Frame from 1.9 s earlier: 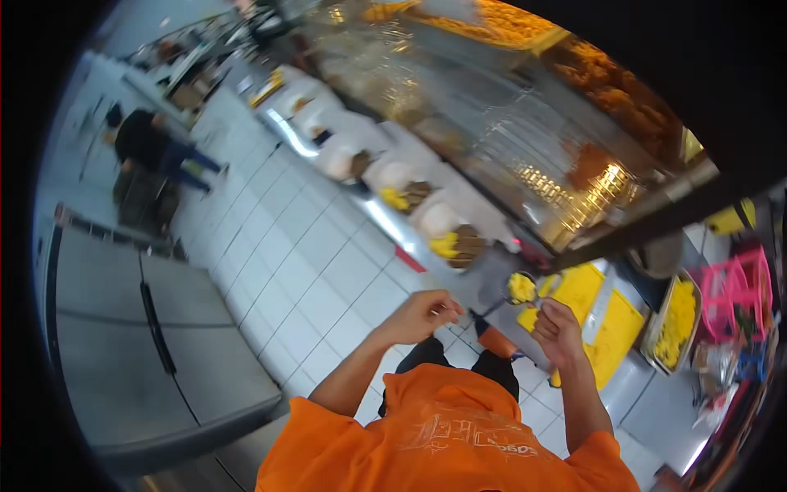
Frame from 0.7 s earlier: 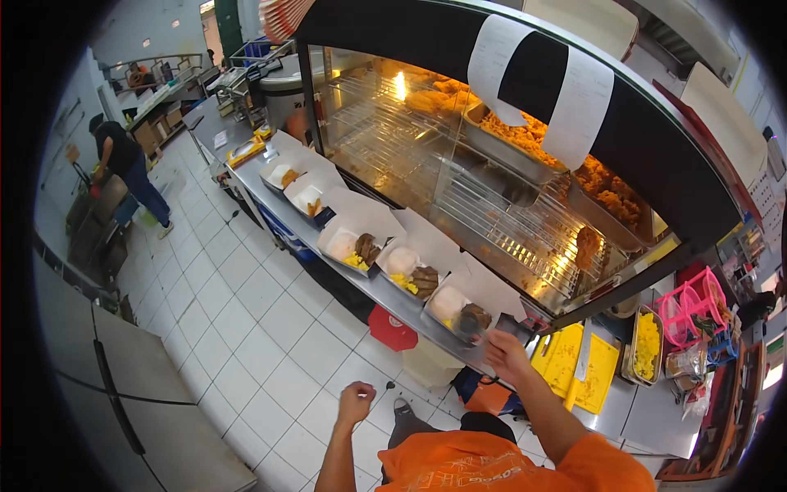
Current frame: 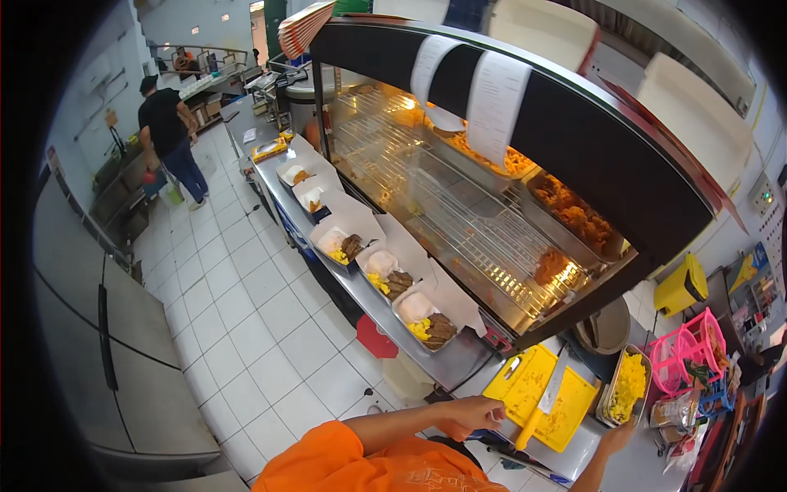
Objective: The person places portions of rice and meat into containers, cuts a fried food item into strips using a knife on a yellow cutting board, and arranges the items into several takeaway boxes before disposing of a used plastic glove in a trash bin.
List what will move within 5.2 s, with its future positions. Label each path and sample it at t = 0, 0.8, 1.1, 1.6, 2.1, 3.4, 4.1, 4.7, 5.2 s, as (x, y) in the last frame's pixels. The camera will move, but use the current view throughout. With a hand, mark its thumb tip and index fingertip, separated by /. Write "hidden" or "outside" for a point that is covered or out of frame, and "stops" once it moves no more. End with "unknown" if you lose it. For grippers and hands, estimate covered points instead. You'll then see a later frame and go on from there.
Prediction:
small metal scoop: (532, 365) (608, 385) (628, 399) (606, 396) (628, 402) (318, 192) (317, 185) (626, 399) (619, 399)
left hand: (500, 425)/(503, 415) (595, 401)/(592, 393) (592, 400)/(591, 392) (598, 397)/(597, 390) (594, 398)/(593, 391) outside (278, 472)/(282, 473) (486, 405)/(495, 399) (592, 391)/(590, 384)
right hand: (629, 420)/(635, 416) (611, 409)/(612, 396) (624, 417)/(624, 415) (620, 403)/(616, 406) (637, 413)/(632, 412) (329, 193)/(326, 194) (325, 187)/(321, 191) (621, 423)/(617, 421) (611, 411)/(612, 411)

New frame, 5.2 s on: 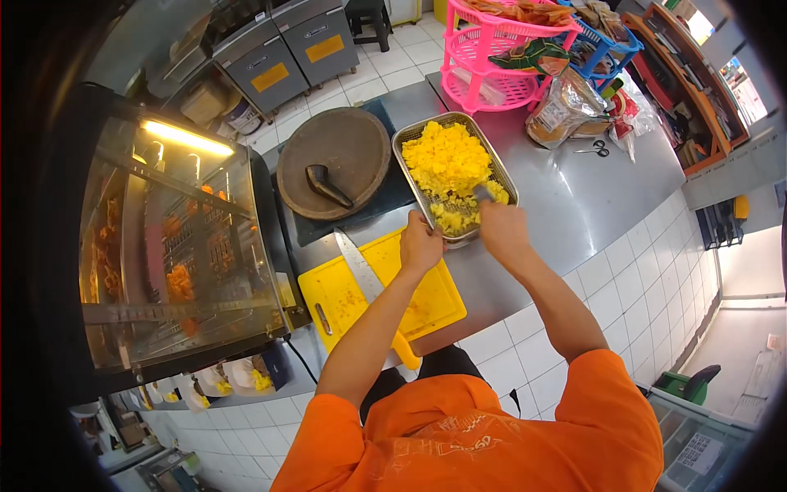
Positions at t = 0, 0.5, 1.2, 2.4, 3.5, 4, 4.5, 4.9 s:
small metal scoop: (483, 194) (460, 212) (468, 211) (472, 195) (153, 383) (158, 383) (200, 428) (345, 421)
left hand: (442, 225)/(431, 222) (444, 228)/(436, 224) (447, 227)/(440, 223) (435, 285)/(429, 266) (310, 490)/(306, 487) outside/(362, 491) (259, 469)/(259, 468) (280, 441)/(281, 438)
right hand: (490, 216)/(493, 213) (489, 221)/(484, 214) (490, 228)/(490, 228) (511, 188)/(512, 200) (154, 378)/(156, 379) (170, 383)/(166, 380) (213, 424)/(217, 430) (373, 421)/(366, 420)

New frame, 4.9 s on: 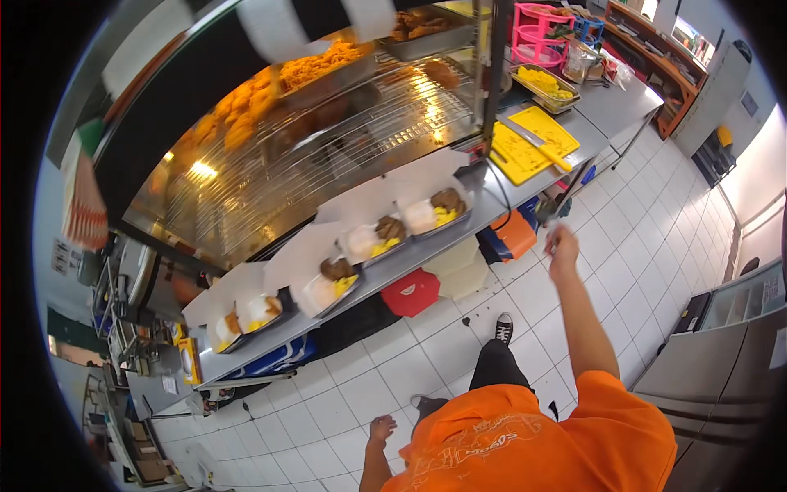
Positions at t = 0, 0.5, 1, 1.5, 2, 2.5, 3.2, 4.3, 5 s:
small metal scoop: (547, 214) (565, 96) stops
takeaway box of rice, beef and egg: (434, 212) (434, 212) (434, 212) (430, 209) (438, 212) (446, 221) (514, 258) (645, 185) (637, 102)
takeaway box of rice, beef and egg: (375, 239) (375, 239) (375, 239) (375, 239) (385, 246) (383, 243) (411, 226) (580, 154) (616, 101)
left hand: (391, 414)/(390, 412) (440, 416)/(433, 418) (314, 342)/(306, 348) (325, 281)/(317, 284) (365, 258)/(360, 259) (380, 269)/(392, 276) (386, 255)/(367, 247) (528, 161)/(522, 165) (584, 112)/(580, 118)
right hand: (563, 223)/(556, 228) (572, 98)/(570, 102) (473, 197)/(473, 192) (453, 199)/(464, 200) (414, 223)/(421, 224) (480, 204)/(487, 210) (554, 262)/(546, 260) (660, 200)/(653, 203) (633, 104)/(628, 109)

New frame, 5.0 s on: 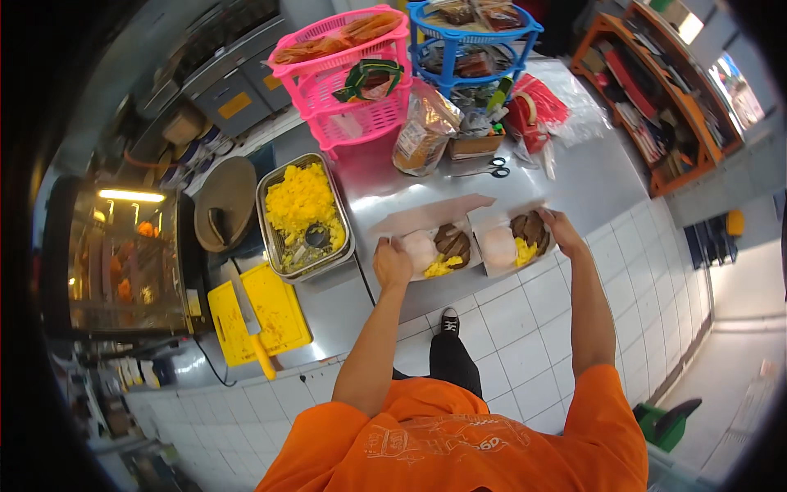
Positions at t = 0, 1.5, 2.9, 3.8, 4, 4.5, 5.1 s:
takeaway box of rice, beef and egg: (513, 241) hidden hidden (504, 193) stops
takeaway box of rice, beef and egg: (434, 250) hidden hidden (435, 212) stops
takeaway box of rice, beef and egg: (157, 378) (157, 378) (193, 400) (332, 467) (370, 445) (379, 406) (461, 380)
takeaway box of rice, fried chicken strips and egg: (139, 378) (139, 378) (168, 380) (206, 354) (203, 362) (198, 378) (210, 399)
takeaway box of rice, fried chicken and egg: (135, 377) (135, 377) (150, 381) (175, 363) (173, 373) (168, 388) (176, 420)
left hand: (398, 235)/(395, 239) (252, 466)/(251, 466) (162, 374)/(158, 366) (192, 352)/(187, 348) (190, 363)/(184, 356) (183, 379)/(174, 370) (188, 404)/(178, 397)
right hand: (544, 205)/(535, 207) (183, 357)/(191, 352) (231, 395)/(238, 389) (382, 469)/(389, 460) (423, 450)/(435, 440) (441, 396)/(451, 384) (516, 352)/(517, 344)

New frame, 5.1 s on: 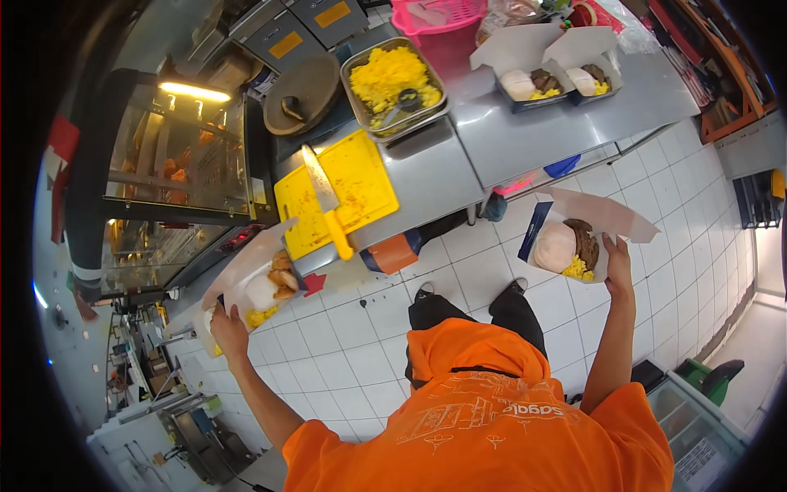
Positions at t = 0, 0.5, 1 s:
takeaway box of rice, beef and egg: (566, 248) (605, 155) (601, 126)
takeaway box of rice, fried chicken strips and egg: (268, 290) (467, 181) (506, 146)
takeaway box of rice, fried chicken and egg: (219, 327) (384, 206) (440, 156)
left hand: (237, 306)/(226, 299) (410, 193)/(396, 188) (458, 165)/(442, 157)
right hand: (610, 232)/(606, 231) (618, 129)/(618, 130) (613, 112)/(615, 118)

